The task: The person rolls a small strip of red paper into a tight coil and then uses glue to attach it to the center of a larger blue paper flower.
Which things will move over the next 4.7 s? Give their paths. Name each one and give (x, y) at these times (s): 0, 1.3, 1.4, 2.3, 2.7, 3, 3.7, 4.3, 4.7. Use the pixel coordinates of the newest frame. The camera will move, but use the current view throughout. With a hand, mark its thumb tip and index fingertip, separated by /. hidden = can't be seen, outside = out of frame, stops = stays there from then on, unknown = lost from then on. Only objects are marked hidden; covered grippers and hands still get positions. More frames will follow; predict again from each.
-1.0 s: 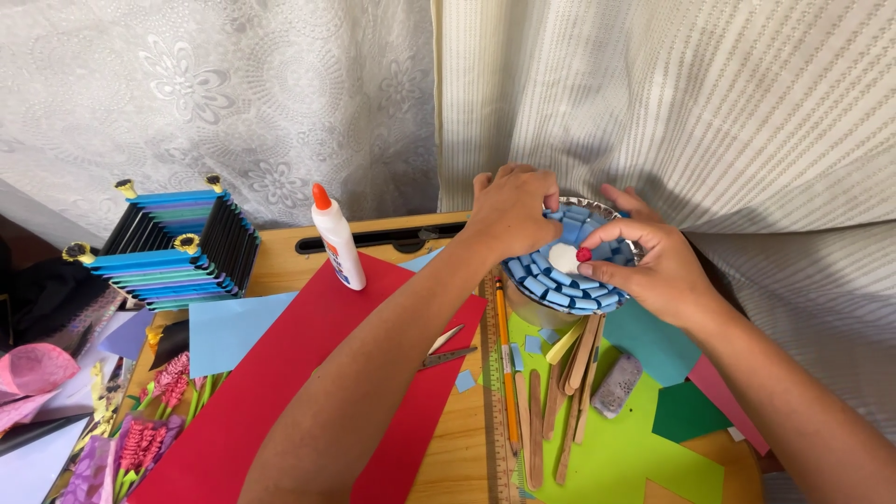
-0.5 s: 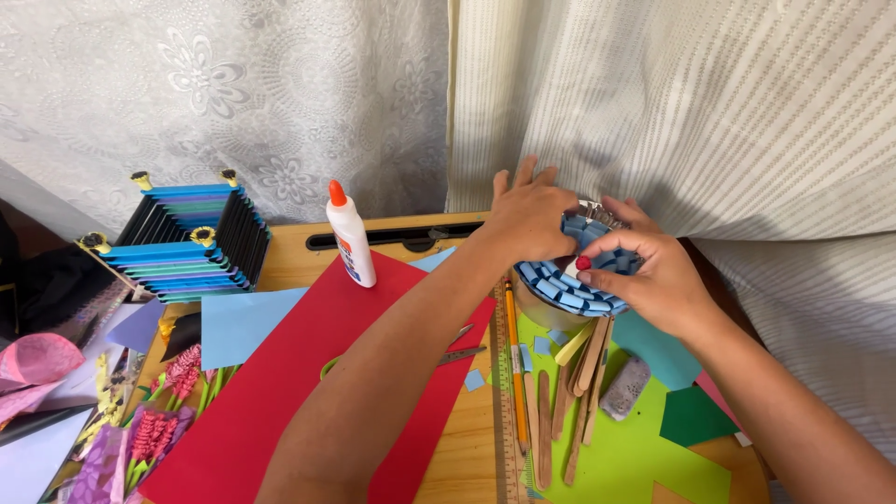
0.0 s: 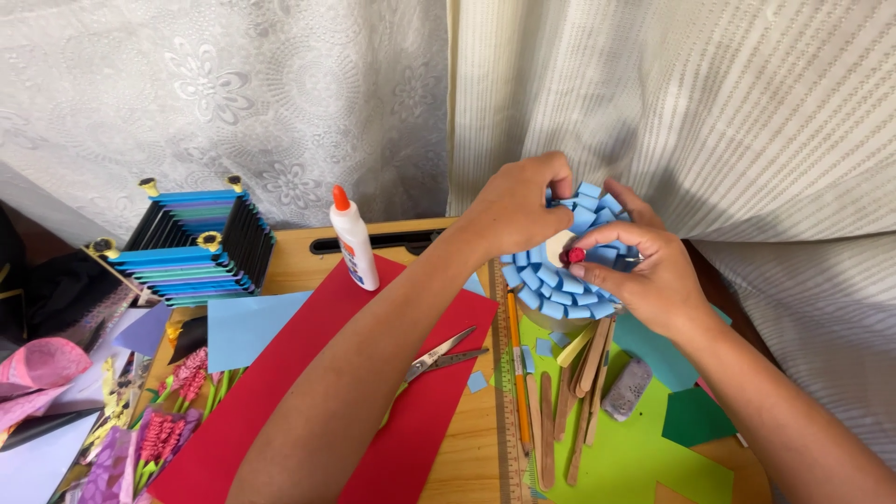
blue paper flower: (568, 255) (479, 183) (480, 183) (486, 184) (493, 180) (497, 176) (498, 171) (499, 172) (482, 179)
small red paper coil: (575, 255) (478, 178) (478, 178) (482, 175) (488, 171) (494, 168) (505, 160) (507, 158) (524, 156)
left hand: (570, 216)/(567, 197) (465, 188)/(461, 124) (462, 186)/(461, 125) (483, 185)/(468, 125) (474, 184)/(461, 117) (474, 184)/(456, 115) (486, 185)/(458, 112) (487, 184)/(460, 115) (446, 177)/(440, 121)
right hand: (569, 273)/(577, 244) (481, 185)/(483, 167) (482, 185)/(484, 168) (485, 178)/(488, 165) (489, 171)/(497, 163) (496, 169)/(502, 157) (492, 177)/(516, 145) (500, 169)/(518, 149) (525, 173)/(530, 145)

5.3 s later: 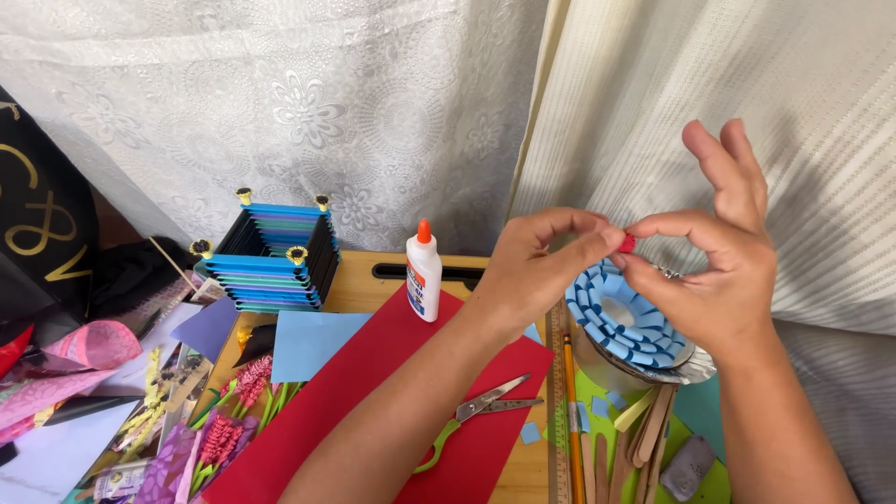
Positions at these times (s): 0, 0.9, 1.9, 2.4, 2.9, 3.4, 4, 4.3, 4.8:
small red paper coil: (624, 242) (618, 240) (608, 258) (612, 238) (599, 233) (603, 234) (603, 242) stops
left hand: (620, 234)/(622, 243) (610, 241)/(616, 239) (611, 245)/(611, 251) (613, 249)/(618, 241) (607, 247)/(609, 244) (593, 231)/(606, 232) (596, 226)/(604, 238) (595, 229)/(605, 240) (600, 225)/(607, 253)
right hand: (621, 242)/(635, 232) (613, 252)/(626, 226) (608, 265)/(614, 243) (614, 253)/(621, 230) (602, 241)/(612, 224) (598, 246)/(610, 226) (601, 255)/(606, 236) stops

